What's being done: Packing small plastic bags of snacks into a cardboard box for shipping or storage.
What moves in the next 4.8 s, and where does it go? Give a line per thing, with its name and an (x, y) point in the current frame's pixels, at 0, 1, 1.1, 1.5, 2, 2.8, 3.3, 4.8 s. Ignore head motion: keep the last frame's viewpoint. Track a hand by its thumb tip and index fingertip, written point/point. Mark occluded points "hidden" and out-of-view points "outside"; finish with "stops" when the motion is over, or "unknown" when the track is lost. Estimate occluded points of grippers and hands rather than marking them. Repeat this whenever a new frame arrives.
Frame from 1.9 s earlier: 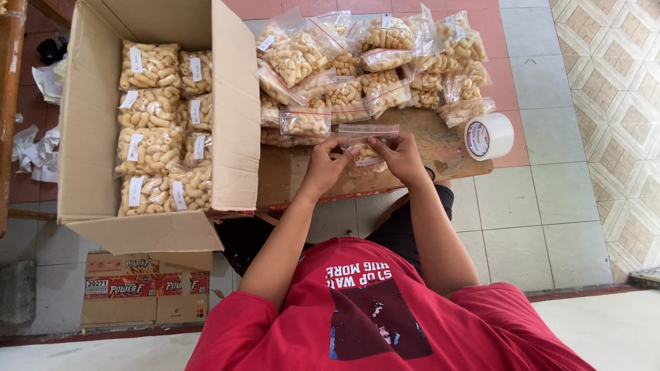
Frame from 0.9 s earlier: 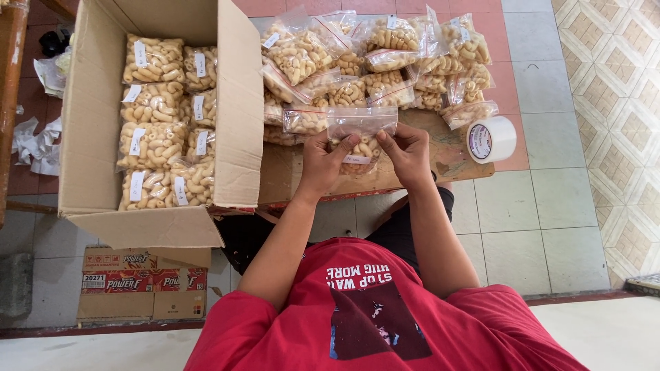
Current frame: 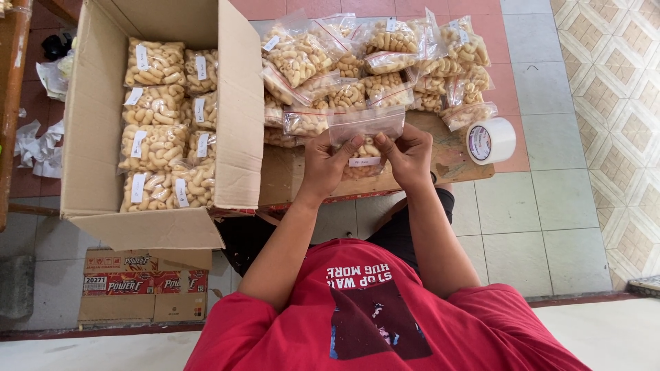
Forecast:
clear zip bag of macaroni snacks with white label: (364, 146) (358, 150) (357, 151) (358, 148) (362, 144) (371, 132) stops
left hand: (363, 137)/(363, 140) (375, 156)/(370, 138) (373, 157)/(369, 138) (367, 148)/(341, 112) (365, 144)/(344, 119) (374, 140)/(357, 113) (374, 144)/(355, 128) (370, 146)/(349, 116)
right hand: (376, 136)/(379, 145) (364, 142)/(358, 138) (363, 143)/(358, 133) (364, 145)/(358, 128) (369, 144)/(369, 108) (379, 134)/(387, 108) (388, 120)/(381, 127) (381, 136)/(387, 122)

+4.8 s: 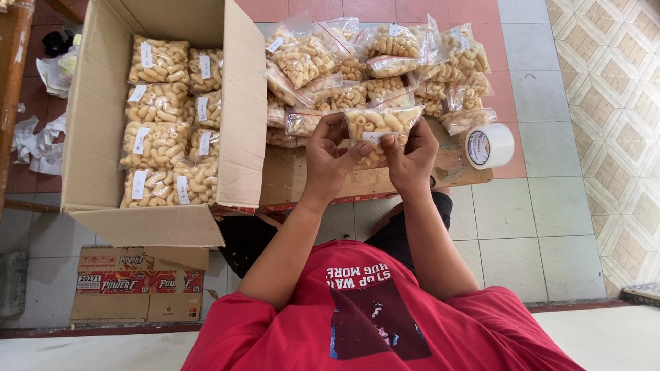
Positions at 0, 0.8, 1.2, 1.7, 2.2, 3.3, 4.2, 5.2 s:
left hand: (373, 147)/(353, 118) (370, 146)/(347, 121) (367, 138)/(337, 108) (369, 140)/(353, 112) (371, 145)/(352, 115) (371, 142)/(358, 114) (377, 146)/(363, 129) (368, 144)/(349, 126)
right hand: (385, 137)/(390, 125) (376, 142)/(381, 124) (365, 149)/(373, 120) (372, 143)/(378, 121) (382, 138)/(380, 121) (382, 140)/(386, 124) (383, 141)/(393, 115) (370, 150)/(387, 114)

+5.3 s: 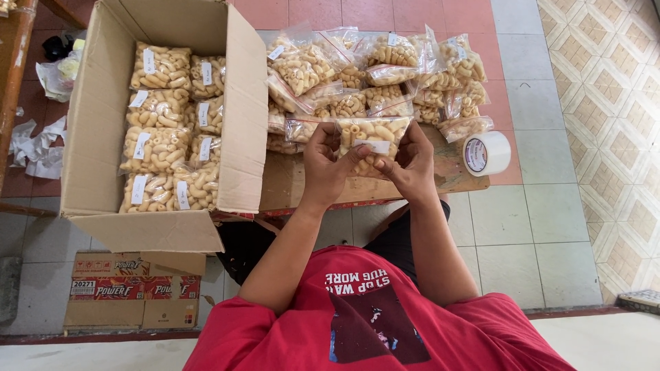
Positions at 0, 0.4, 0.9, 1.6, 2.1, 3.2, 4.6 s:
left hand: (364, 148)/(347, 135) (371, 151)/(352, 122) (373, 151)/(355, 132) (366, 143)/(352, 134) (371, 150)/(357, 122) (378, 162)/(357, 121) (377, 158)/(356, 121)
right hand: (370, 163)/(384, 122) (380, 148)/(390, 128) (402, 134)/(397, 146) (382, 147)/(383, 132) (380, 150)/(384, 124) (387, 149)/(387, 129) (386, 145)/(386, 128)

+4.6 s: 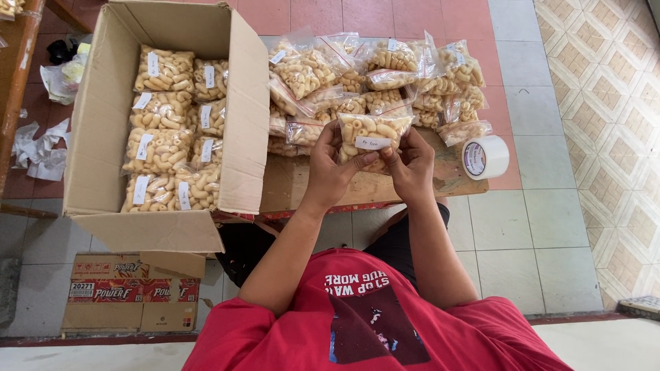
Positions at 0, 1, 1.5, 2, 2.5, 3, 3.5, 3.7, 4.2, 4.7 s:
left hand: (376, 159)/(356, 123) (371, 150)/(361, 126) (375, 160)/(363, 131) (377, 165)/(355, 115) (377, 164)/(358, 116) (375, 150)/(364, 136) (371, 148)/(359, 135) (370, 148)/(358, 134) (374, 150)/(359, 120) (375, 158)/(359, 119)
right hand: (385, 147)/(385, 131) (391, 139)/(389, 136) (397, 154)/(419, 100) (388, 162)/(391, 139) (378, 157)/(386, 140) (388, 149)/(389, 124) (387, 145)/(386, 139) (377, 152)/(384, 136) (374, 160)/(383, 126) (371, 157)/(383, 133)

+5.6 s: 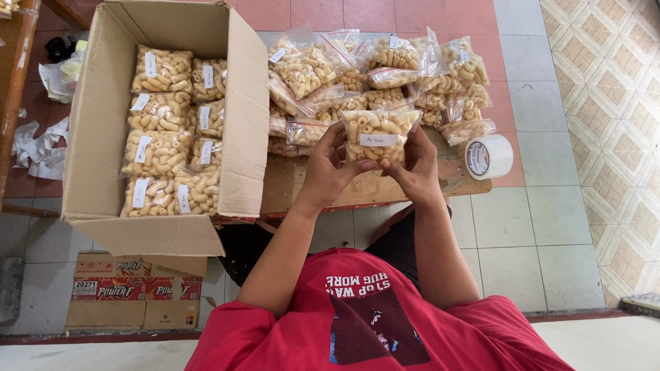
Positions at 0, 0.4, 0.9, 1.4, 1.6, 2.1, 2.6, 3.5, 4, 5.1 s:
clear zip bag of macaroni snacks with white label: (378, 138) (380, 139) (377, 142) (370, 144) (369, 143) (369, 143) (372, 150) (374, 152) (378, 148) (378, 141)
left hand: (372, 163)/(357, 121) (378, 168)/(362, 122) (370, 151)/(359, 127) (374, 160)/(361, 134) (374, 158)/(361, 134) (374, 161)/(357, 129) (380, 166)/(364, 131) (382, 168)/(365, 126) (374, 160)/(363, 136) (375, 157)/(364, 126)
right hand: (378, 160)/(388, 132) (387, 152)/(391, 138) (381, 157)/(390, 139) (378, 161)/(401, 118) (376, 161)/(409, 109) (382, 157)/(410, 118) (382, 165)/(408, 107) (387, 152)/(386, 141) (379, 160)/(389, 135) (386, 153)/(391, 131)

